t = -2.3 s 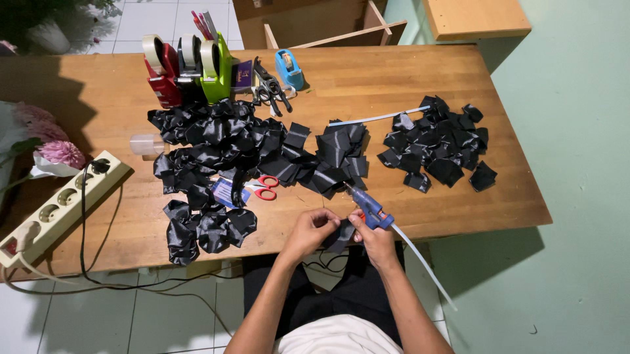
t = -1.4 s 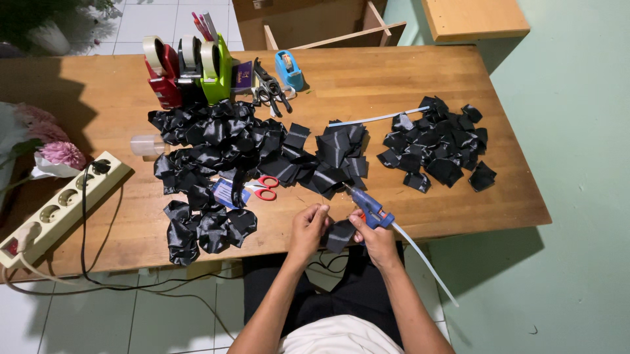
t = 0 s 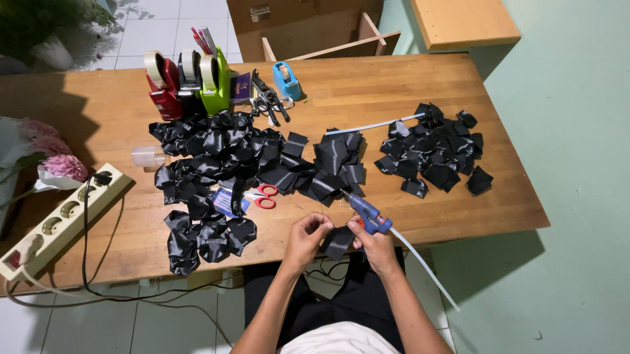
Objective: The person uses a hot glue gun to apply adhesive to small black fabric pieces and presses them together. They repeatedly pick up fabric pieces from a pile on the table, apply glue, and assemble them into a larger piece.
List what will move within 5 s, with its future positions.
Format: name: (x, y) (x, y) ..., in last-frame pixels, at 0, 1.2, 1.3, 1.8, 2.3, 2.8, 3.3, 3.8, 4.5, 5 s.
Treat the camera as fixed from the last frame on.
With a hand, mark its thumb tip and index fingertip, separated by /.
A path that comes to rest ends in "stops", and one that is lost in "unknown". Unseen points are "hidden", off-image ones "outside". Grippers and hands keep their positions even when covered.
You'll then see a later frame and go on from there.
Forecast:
blue hot glue gun: (367, 213) (368, 214) (368, 214) (368, 213) (368, 213) (367, 212) (365, 213) (364, 214) (366, 214) (371, 241)
left hand: (333, 225)/(330, 223) (328, 221)/(328, 222) (328, 220)/(328, 221) (326, 219)/(326, 221) (327, 221)/(328, 221) (334, 224)/(336, 216) (341, 230)/(343, 229) (341, 234)/(340, 233) (337, 227)/(339, 225) (327, 219)/(332, 214)
right hand: (348, 222)/(351, 219) (349, 221)/(351, 219) (348, 222)/(350, 219) (347, 221)/(351, 218) (348, 221)/(351, 218) (347, 220)/(350, 218) (345, 223)/(348, 221) (345, 223)/(347, 222) (348, 222)/(349, 221) (365, 240)/(362, 245)

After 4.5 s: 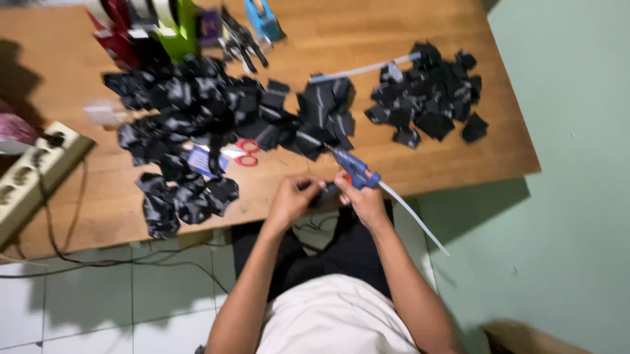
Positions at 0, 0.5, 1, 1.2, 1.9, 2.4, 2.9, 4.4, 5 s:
blue hot glue gun: (355, 169) (360, 197) (354, 196) (357, 195) (356, 176) (353, 185) (351, 188) (353, 172) (352, 173)
left hand: (324, 184)/(326, 182) (313, 176)/(319, 171) (314, 178)/(320, 173) (314, 178)/(320, 173) (324, 189)/(330, 185) (325, 188)/(332, 193) (326, 187)/(332, 190) (322, 186)/(323, 186) (321, 177)/(322, 175)
right hand: (336, 179)/(337, 177) (354, 196)/(351, 202) (346, 195)/(358, 208) (348, 193)/(359, 205) (336, 184)/(335, 180) (335, 185)/(332, 181) (335, 188)/(330, 182) (337, 187)/(337, 183) (334, 186)/(340, 179)

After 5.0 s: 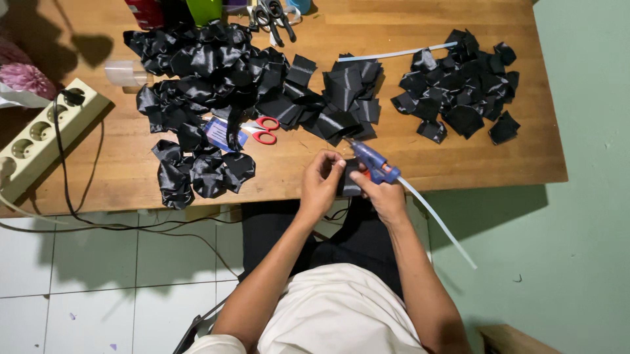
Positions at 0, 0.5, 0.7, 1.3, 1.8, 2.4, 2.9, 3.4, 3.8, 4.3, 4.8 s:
blue hot glue gun: (373, 161) (385, 157) (390, 168) (378, 187) (375, 188) (376, 166) (379, 166) (384, 167) (387, 165) (386, 169) (383, 170)
black satin fabric piece: (349, 179) (356, 171) (340, 155) (337, 154) (335, 153) (341, 159) (346, 167) (346, 170) (352, 169) (348, 171) (348, 174)
left hand: (342, 162)/(342, 161) (352, 171)/(350, 166) (334, 157)/(333, 158) (331, 155)/(331, 157) (331, 155)/(331, 156) (343, 171)/(343, 172) (350, 175)/(352, 175) (358, 178)/(355, 173) (359, 183)/(356, 178) stops
right hand: (353, 173)/(359, 167) (364, 163)/(367, 159) (380, 168)/(368, 170) (370, 185)/(377, 196) (366, 187)/(373, 195) (356, 171)/(357, 163) (356, 172)/(358, 169) (359, 174)/(362, 166) (365, 171)/(367, 168) (361, 175)/(364, 170) (362, 176)/(364, 173)

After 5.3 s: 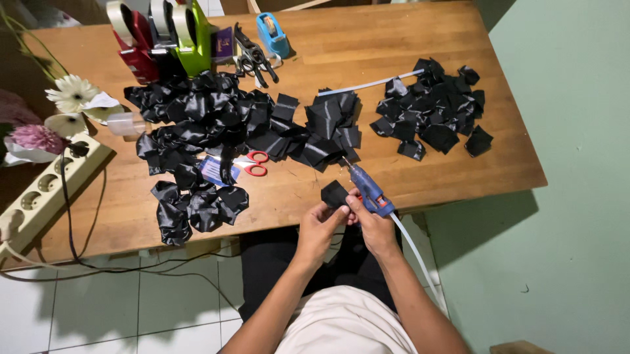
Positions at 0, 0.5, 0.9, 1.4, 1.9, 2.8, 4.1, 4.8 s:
blue hot glue gun: (369, 191) (373, 190) (367, 192) (372, 194) (383, 193) (391, 193) stops
black satin fabric piece: (335, 195) (340, 196) (340, 195) (342, 197) (312, 181) (309, 184) (320, 190) (320, 190)
left hand: (351, 207)/(351, 206) (349, 207)/(354, 209) (328, 205)/(339, 212) (329, 207)/(340, 215) (313, 196)/(310, 202) (312, 195)/(310, 190) (319, 200)/(320, 195) (321, 200)/(320, 195)
right hand: (349, 197)/(349, 195) (353, 196)/(354, 194) (344, 206)/(348, 200) (346, 206)/(352, 198) (356, 201)/(357, 194) (359, 200)/(364, 203) (362, 203)/(366, 200) (366, 201)/(369, 202)

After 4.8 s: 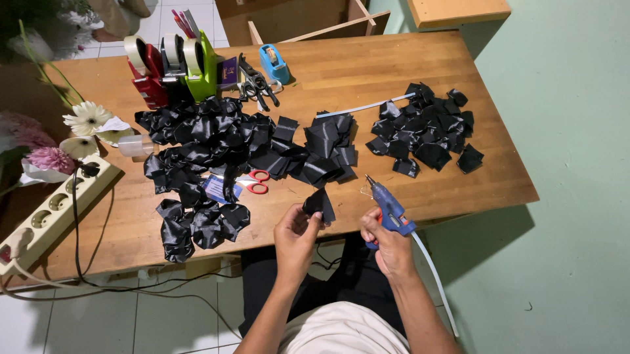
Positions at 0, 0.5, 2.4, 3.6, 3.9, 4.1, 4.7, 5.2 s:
blue hot glue gun: (391, 207) (390, 207) (398, 208) (384, 215) (384, 215) (387, 214) (377, 232) (374, 230)
black satin fabric piece: (319, 206) (330, 209) (363, 212) (348, 220) (345, 219) (339, 216) (328, 205) (329, 210)
left hand: (319, 215)/(319, 210) (333, 218)/(331, 214) outside/(459, 345) (334, 221)/(335, 218) (337, 224)/(336, 217) (327, 219)/(326, 214) (318, 213)/(320, 203) (313, 214)/(320, 207)
right hand: (363, 215)/(366, 216) (369, 209)/(363, 213) (375, 214)/(379, 205) (360, 220)/(364, 211) (355, 218)/(360, 212) (364, 215)/(358, 213) (368, 234)/(371, 240) (364, 228)/(372, 238)

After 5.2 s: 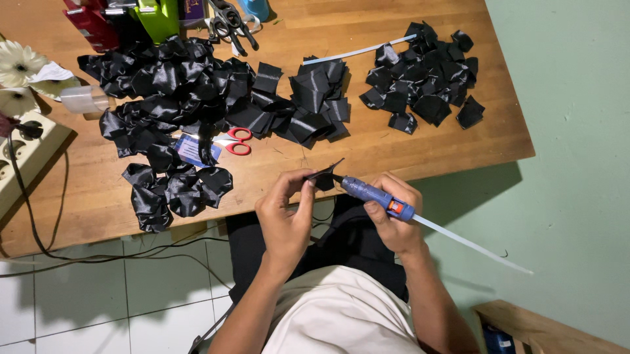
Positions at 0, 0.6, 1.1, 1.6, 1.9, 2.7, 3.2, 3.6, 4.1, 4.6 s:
blue hot glue gun: (376, 198) (392, 201) (389, 188) (384, 183) (382, 182) (438, 127) (437, 138) (434, 138) (377, 178) (376, 191)
black satin fabric piece: (325, 177) (333, 175) (342, 178) (345, 183) (338, 179) (419, 101) hidden hidden hidden hidden
black satin fabric piece: (305, 126) (305, 126) (305, 126) (305, 126) (305, 126) (305, 126) (309, 122) (308, 135) (334, 195) (318, 198)
left hand: (307, 181)/(315, 173) (324, 185)/(325, 182) (341, 191)/(345, 183) (344, 194)/(341, 184) (335, 190)/(333, 189) (314, 174)/(319, 167) (310, 130)/(313, 126) (305, 134)/(304, 131) (341, 191)/(342, 187) (323, 195)/(317, 194)
right hand: (366, 197)/(373, 205) (352, 201)/(356, 191) (354, 188)/(363, 187) (350, 187)/(353, 185) (348, 188)/(351, 182) (414, 126)/(422, 115) (414, 139)/(414, 138) (413, 139)/(411, 137) (344, 192)/(351, 178) (350, 195)/(345, 192)

